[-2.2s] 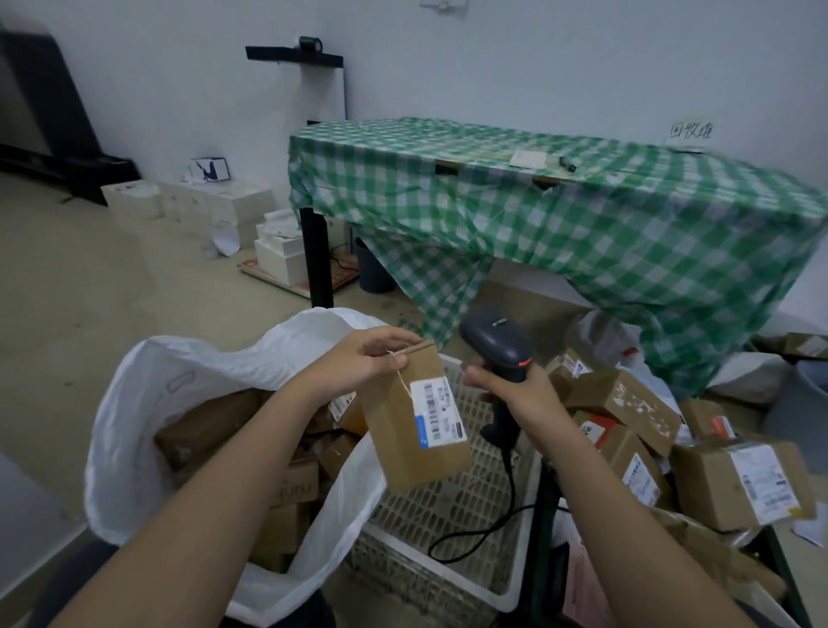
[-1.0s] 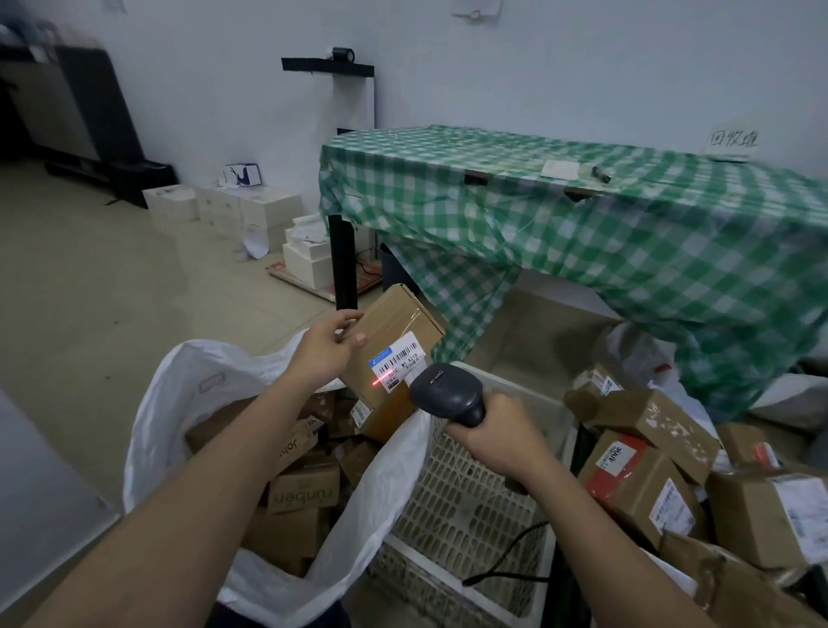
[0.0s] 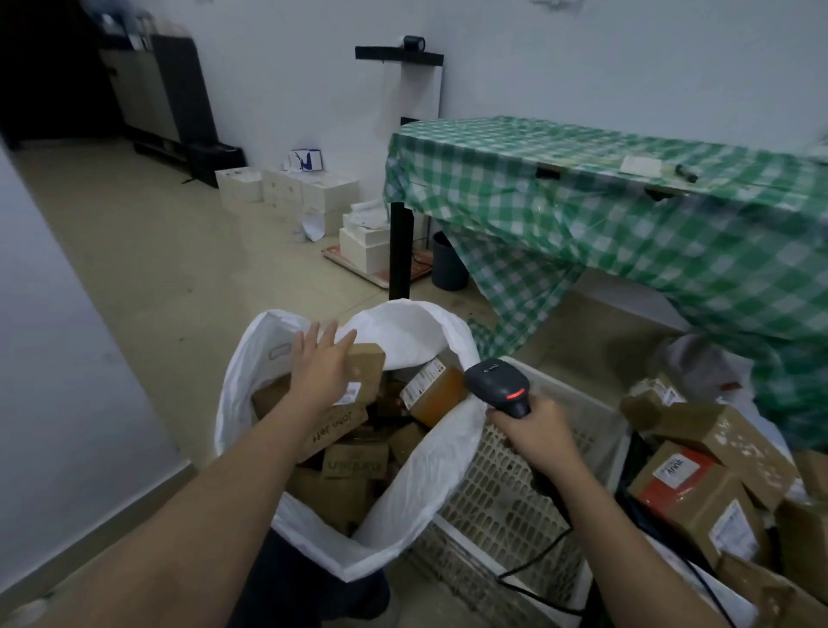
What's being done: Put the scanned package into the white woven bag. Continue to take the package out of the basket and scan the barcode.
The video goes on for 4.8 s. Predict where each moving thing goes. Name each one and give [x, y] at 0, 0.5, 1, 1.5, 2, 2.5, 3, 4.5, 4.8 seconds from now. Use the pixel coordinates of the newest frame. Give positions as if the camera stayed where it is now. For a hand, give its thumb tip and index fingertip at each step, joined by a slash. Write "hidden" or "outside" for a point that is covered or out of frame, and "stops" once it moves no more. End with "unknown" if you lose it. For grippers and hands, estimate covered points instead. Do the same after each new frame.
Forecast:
black handheld barcode scanner: [502, 391] [664, 483] [797, 492] [810, 458] [776, 478] [642, 465] [594, 508] [630, 456] [619, 457]
flat brown box with blue-marked label: [354, 377] [311, 410] stops
brown box with torn tape marks: [727, 449] [727, 449] [748, 437] [746, 438] [678, 424] [566, 492] [544, 554] [555, 412] [548, 402]
left hand: [352, 363]/[353, 326] [561, 426]/[556, 404] [715, 445]/[692, 421] [727, 427]/[707, 397] [639, 376]/[624, 380] [546, 457]/[555, 430] [545, 520]/[537, 494] [553, 387]/[523, 371] [545, 374]/[514, 356]
right hand: [492, 417]/[505, 426] [637, 495]/[643, 506] [764, 489]/[773, 492] [781, 456]/[794, 459] [735, 471]/[747, 472] [608, 479]/[619, 468] [564, 521]/[580, 507] [607, 470]/[628, 505] [602, 481]/[637, 517]

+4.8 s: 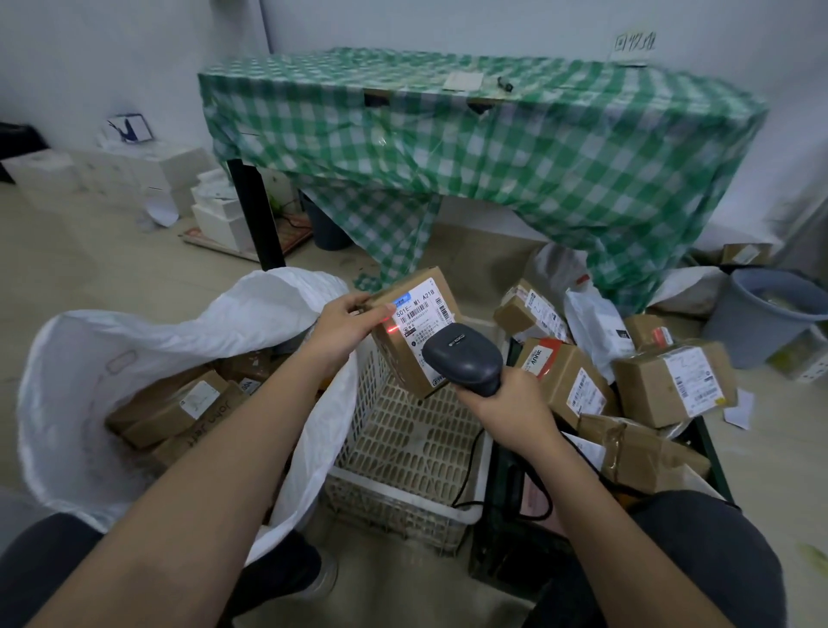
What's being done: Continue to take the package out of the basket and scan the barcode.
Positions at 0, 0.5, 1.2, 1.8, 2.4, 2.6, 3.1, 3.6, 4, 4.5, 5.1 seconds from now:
black handheld barcode scanner: [466, 361] [462, 348] [401, 357] [562, 357] [565, 306] [558, 305] [554, 322] [529, 290] [469, 284] [470, 292] [439, 298]
brown box with torn tape marks: [417, 330] [408, 330] [257, 411] [269, 386] stops
brown box with red-printed tape and label marked 1-2: [530, 313] [530, 313] [530, 313] [530, 313] [528, 308] [522, 307] [467, 285] [418, 284] [401, 275] [404, 300] [371, 294]
left hand: [393, 303]/[368, 294] [376, 300]/[354, 288] [256, 347]/[249, 309] [494, 325]/[485, 310] [524, 297]/[509, 295] [517, 298]/[504, 295] [433, 271]/[422, 261] [392, 324]/[333, 278] [381, 312]/[350, 299] [383, 320]/[371, 312] [363, 297]/[337, 281]
right hand: [457, 387]/[485, 409] [450, 375]/[474, 395] [384, 381]/[398, 394] [541, 367]/[542, 376] [549, 316]/[552, 325] [541, 310]/[544, 326] [530, 326]/[534, 332] [490, 285]/[510, 287] [428, 295]/[450, 288] [436, 315]/[445, 300] [420, 315]/[431, 323]

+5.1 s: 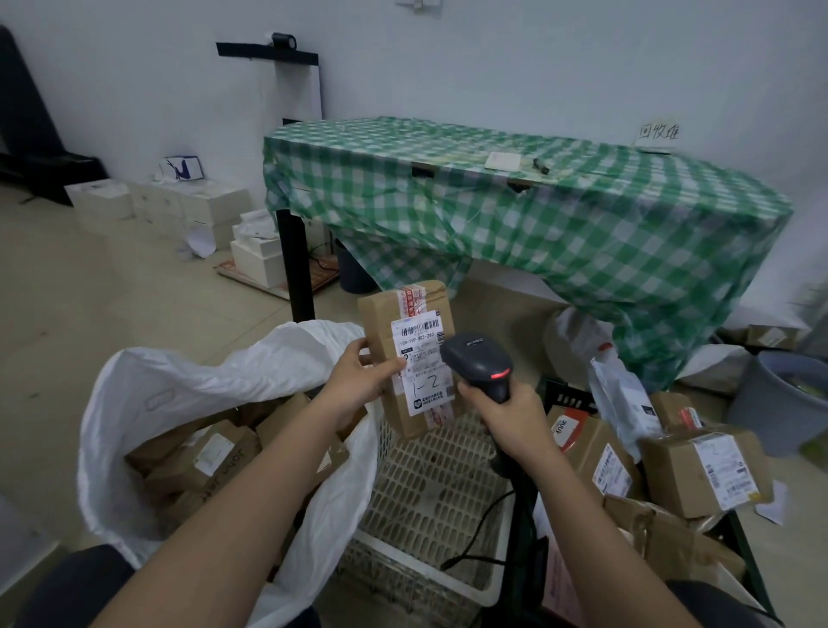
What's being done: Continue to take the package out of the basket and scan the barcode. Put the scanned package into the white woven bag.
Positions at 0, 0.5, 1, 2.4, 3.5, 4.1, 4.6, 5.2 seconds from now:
black handheld barcode scanner: [480, 369] [465, 368] [434, 359] [354, 334] [377, 309] [593, 455] [653, 509] [658, 572]
brown box with red-printed tape and label marked 1-2: [414, 359] [412, 357] [299, 353] [218, 502] stops
white woven bag: [230, 466] [230, 466] [230, 466] [259, 465] [256, 434] [252, 423] stops
left hand: [405, 360]/[378, 339] [400, 355]/[373, 335] [279, 343]/[257, 319] [187, 337]/[198, 335] [194, 289]/[200, 279] [478, 401]/[481, 393] [563, 505]/[554, 486] [564, 602]/[559, 520]
right hand: [461, 384]/[470, 393] [452, 391]/[468, 414] [412, 377]/[421, 387] [344, 357]/[350, 359] [359, 334]/[367, 334] [562, 467]/[568, 467] [617, 516]/[622, 514] [617, 578]/[625, 573]

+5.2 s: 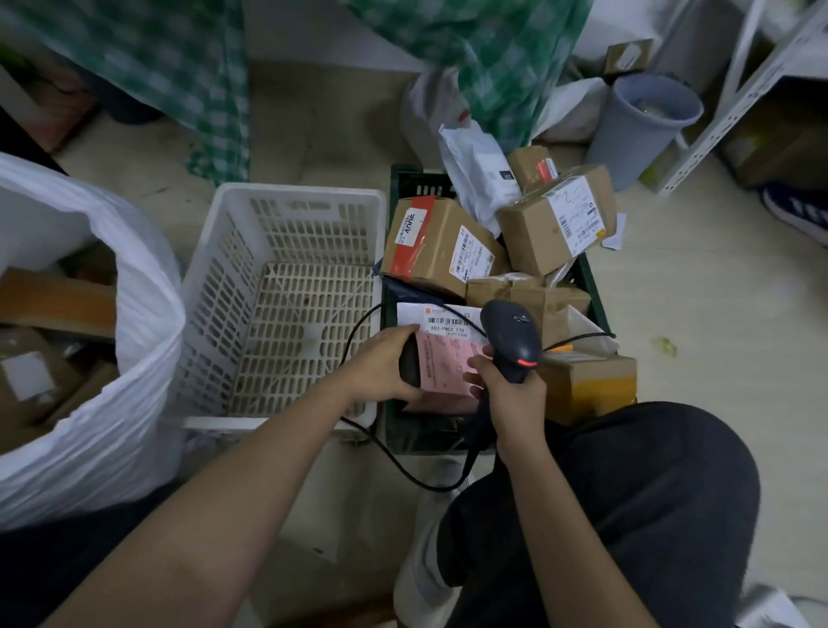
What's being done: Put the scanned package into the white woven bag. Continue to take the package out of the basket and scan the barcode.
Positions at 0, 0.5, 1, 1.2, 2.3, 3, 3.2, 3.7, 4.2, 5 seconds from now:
black handheld barcode scanner: [511, 342] [447, 304] [383, 302] [382, 290] [299, 356] [312, 304] [265, 264] [296, 262] [482, 306] [502, 267]
pink and black box: [444, 373] [349, 322] [315, 387] [313, 380] [260, 355] [213, 355] outside outside stops
long brown box with red tape: [444, 249] [444, 249] [444, 249] [444, 249] [444, 249] [444, 249] [444, 249] [444, 249] [444, 249] [424, 228]
left hand: [430, 399]/[420, 324] [301, 301]/[298, 291] [273, 346]/[264, 348] [279, 385]/[255, 365] [235, 365]/[234, 352] [141, 373]/[147, 342] outside outside [365, 284]/[355, 272] [407, 212]/[377, 199]
right hand: [473, 362]/[481, 354] [413, 319]/[430, 307] [346, 316]/[367, 321] [352, 308]/[365, 311] [297, 397]/[314, 409] [289, 343]/[300, 356] [236, 301]/[240, 309] [268, 288]/[276, 295] [448, 321]/[456, 321] [470, 279]/[473, 282]

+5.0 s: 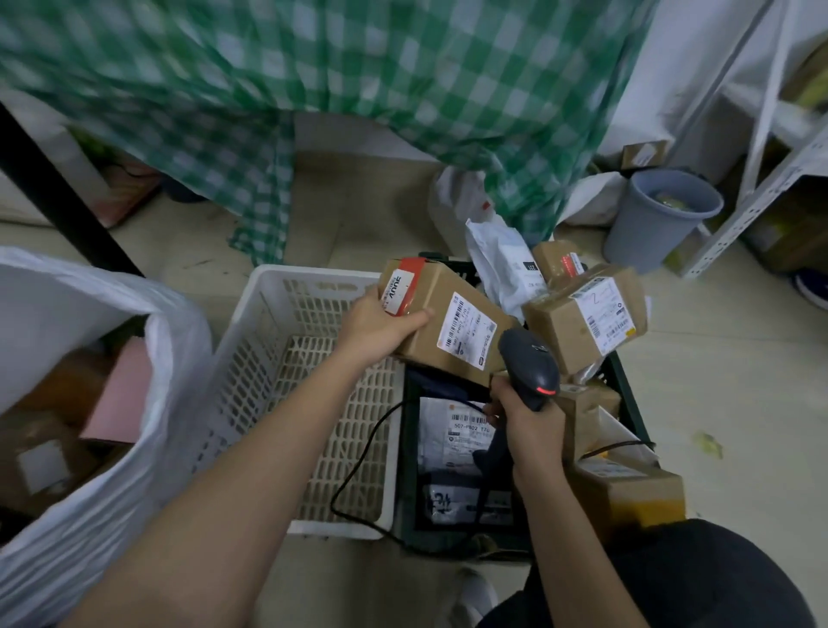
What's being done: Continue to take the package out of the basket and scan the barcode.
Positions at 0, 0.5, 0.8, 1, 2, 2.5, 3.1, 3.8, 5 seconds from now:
black handheld barcode scanner: [529, 372] [499, 324] [386, 300] [334, 352] [262, 341] [257, 425] [255, 434] [288, 368] [101, 304]
long brown box with red tape: [448, 320] [322, 316] [132, 482] [132, 591] [95, 562] [93, 565] [69, 593] outside hidden
white woven bag: [91, 421] [91, 421] [91, 421] [91, 421] [91, 421] [91, 421] [91, 421] [91, 421] outside
left hand: [432, 313]/[402, 296] [316, 248]/[262, 179] [191, 306]/[167, 201] [181, 379]/[162, 296] [148, 419]/[109, 355] [135, 399]/[91, 348] [139, 398]/[96, 343] [125, 434]/[51, 371] outside
right hand: [496, 383]/[499, 385] [449, 332]/[458, 337] [324, 332]/[344, 310] [277, 388]/[303, 365] [227, 375]/[242, 377] [242, 471]/[276, 477] [262, 480]/[272, 506] [251, 408]/[274, 402] [48, 362]/[92, 342]

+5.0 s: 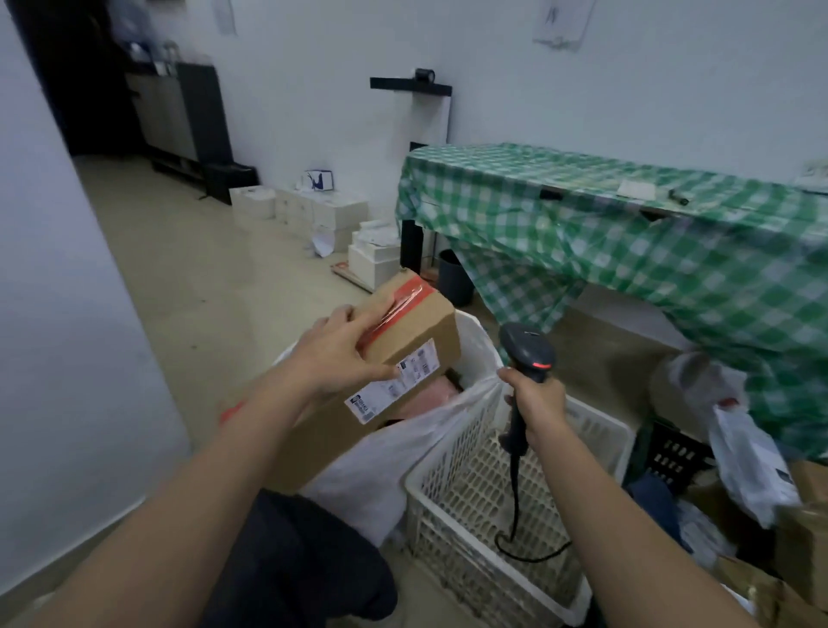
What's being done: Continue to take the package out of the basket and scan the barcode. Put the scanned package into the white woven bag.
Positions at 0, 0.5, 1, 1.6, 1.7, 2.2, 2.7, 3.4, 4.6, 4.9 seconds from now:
black handheld barcode scanner: [528, 356] [495, 344] [480, 308] [466, 277] [467, 240] [491, 226] [523, 296] [545, 323] [781, 617] [777, 601]
long brown box with red tape: [356, 382] [348, 388] [402, 387] [414, 367] stops
white woven bag: [382, 447] [332, 412] [345, 383] [354, 377] [348, 349] [353, 332] [378, 373] [398, 375] [471, 396] [471, 396]
soft mailer with white shipping label: hidden hidden hidden hidden hidden hidden hidden hidden [679, 590] [685, 573]
left hand: [400, 367]/[392, 287] [401, 385]/[410, 326] [398, 329]/[401, 324] [307, 275]/[310, 283] [301, 222]/[309, 229] [298, 208]/[301, 201] [337, 247]/[342, 246] [382, 286]/[386, 258] [645, 539]/[631, 539] [655, 526]/[645, 529]
right hand: [497, 371]/[507, 371] [472, 360]/[485, 362] [460, 325]/[468, 320] [447, 294]/[454, 292] [446, 255]/[455, 251] [476, 249]/[484, 246] [499, 313]/[513, 314] [521, 340]/[533, 341] [731, 606]/[741, 613] [732, 594]/[746, 598]

